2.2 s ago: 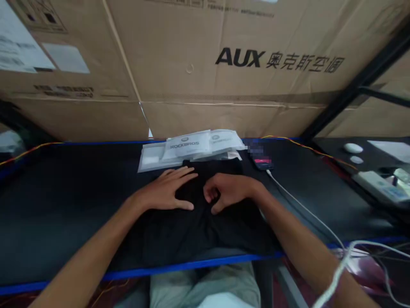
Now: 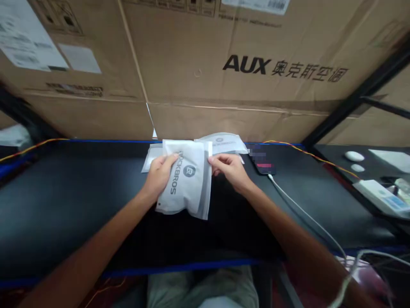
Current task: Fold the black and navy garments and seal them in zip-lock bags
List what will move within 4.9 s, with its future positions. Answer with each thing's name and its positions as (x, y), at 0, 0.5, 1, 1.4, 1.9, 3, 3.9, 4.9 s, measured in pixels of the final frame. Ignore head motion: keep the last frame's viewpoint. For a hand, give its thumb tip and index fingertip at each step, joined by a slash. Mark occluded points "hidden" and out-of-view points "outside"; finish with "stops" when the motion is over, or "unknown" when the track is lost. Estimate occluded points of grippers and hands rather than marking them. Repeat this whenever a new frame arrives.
frosted ROCKBROS zip-lock bag: (185, 178) (174, 165) (183, 171) (200, 180) (155, 145) (171, 153) stops
black garment: hidden hidden hidden hidden (222, 171) (202, 174) (201, 173) (201, 165)
right hand: (207, 158)/(211, 168) (192, 193)/(204, 196) (202, 168)/(201, 164) (204, 175)/(203, 163) (218, 171)/(215, 163) (205, 188)/(199, 170) (217, 160)/(216, 153) (250, 158)/(257, 150)

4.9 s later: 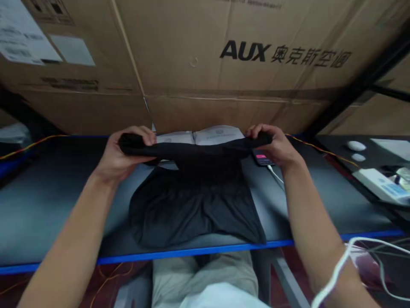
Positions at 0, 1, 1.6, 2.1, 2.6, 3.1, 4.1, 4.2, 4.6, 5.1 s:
black garment: (199, 156) (207, 198) (210, 192) (210, 190) (206, 193) (201, 198) stops
frosted ROCKBROS zip-lock bag: (219, 134) (219, 134) (219, 134) (219, 134) (219, 134) (219, 134) (219, 134) (219, 134) (223, 120) (203, 150)
left hand: (161, 158)/(151, 149) (191, 191)/(191, 187) (188, 168)/(191, 164) (189, 164)/(185, 163) (185, 204)/(176, 200) (166, 183)/(157, 177) (190, 215)/(199, 173) (195, 198)/(199, 172) (192, 167)/(195, 159) (192, 164)/(189, 143)
right hand: (248, 147)/(255, 140) (230, 175)/(225, 167) (235, 163)/(236, 162) (230, 157)/(230, 153) (234, 199)/(233, 192) (221, 173)/(215, 169) (211, 178)/(204, 156) (218, 155)/(214, 142) (240, 127)/(240, 126) (216, 141)/(217, 142)

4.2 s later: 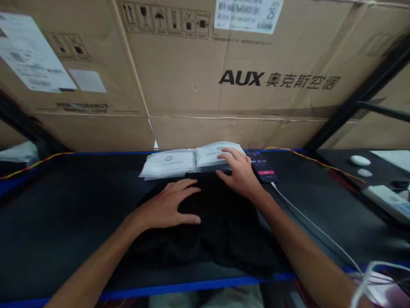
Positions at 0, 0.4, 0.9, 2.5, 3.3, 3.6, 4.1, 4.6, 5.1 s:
frosted ROCKBROS zip-lock bag: (219, 154) (224, 140) (205, 170) hidden (171, 161) stops
black garment: hidden hidden hidden (201, 192) (203, 175) (192, 176) (202, 196) (199, 196) (198, 200)
left hand: (197, 221)/(200, 191) (193, 187)/(196, 178) (193, 185)/(190, 162) unknown
right hand: (219, 173)/(215, 160) (240, 146)/(240, 145) (217, 161)/(218, 161) (215, 199)/(203, 174) (212, 167)/(208, 165) (214, 169)/(217, 158) (220, 178)/(226, 185) (229, 189)/(221, 186) (234, 203)/(219, 187)

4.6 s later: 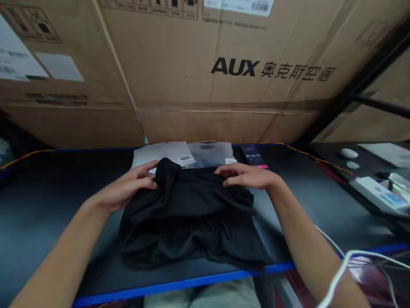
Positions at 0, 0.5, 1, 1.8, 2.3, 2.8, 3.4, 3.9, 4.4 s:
black garment: (191, 193) (190, 197) (188, 199) (185, 200) (193, 201) (191, 212) (188, 217) (194, 238) (194, 238)
left hand: (163, 185)/(169, 168) (174, 193)/(175, 168) (165, 187)/(171, 176) (146, 184)/(155, 180) (177, 171)/(177, 169) (176, 213)/(169, 208) (154, 223)/(156, 209) (154, 276)/(159, 238) (167, 264)/(174, 236)
right hand: (222, 185)/(214, 182) (227, 199)/(212, 183) (221, 182)/(217, 177) (226, 167)/(223, 165) (221, 168)/(221, 165) (223, 218)/(215, 212) (212, 189)/(207, 183) (214, 164)/(210, 153) (218, 162)/(217, 157)

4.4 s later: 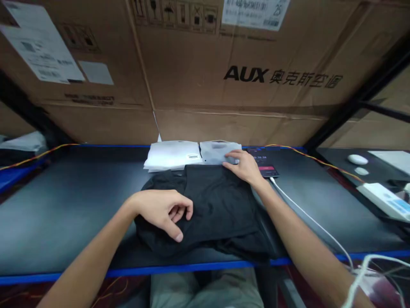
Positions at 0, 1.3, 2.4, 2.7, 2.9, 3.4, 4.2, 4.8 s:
frosted zip-lock bag: (220, 152) (214, 170) (213, 158) (197, 160) (188, 151) (169, 131) (177, 144) (171, 149)
left hand: (181, 245)/(187, 223) (205, 187)/(201, 171) (192, 173)/(200, 169) (196, 176)/(197, 177) (181, 160)/(185, 162) (156, 151)/(163, 151) (175, 158)/(170, 176) (163, 159)/(166, 157)

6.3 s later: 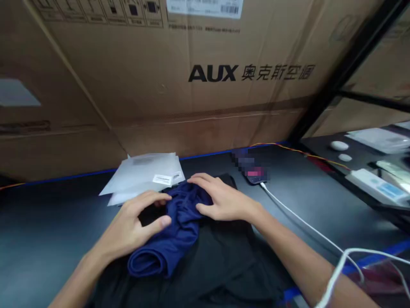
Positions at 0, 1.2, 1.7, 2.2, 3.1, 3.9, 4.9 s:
navy garment: (172, 228) hidden (159, 270) (160, 245) hidden (192, 305) outside
left hand: (168, 217)/(171, 201) (74, 207)/(92, 190) (108, 217)/(110, 203) (66, 264)/(88, 255) outside outside (149, 272)/(171, 240)
right hand: (199, 206)/(185, 185) (225, 172)/(246, 169) (230, 179)/(235, 173) (258, 204)/(253, 193) (251, 97)/(239, 96) unknown

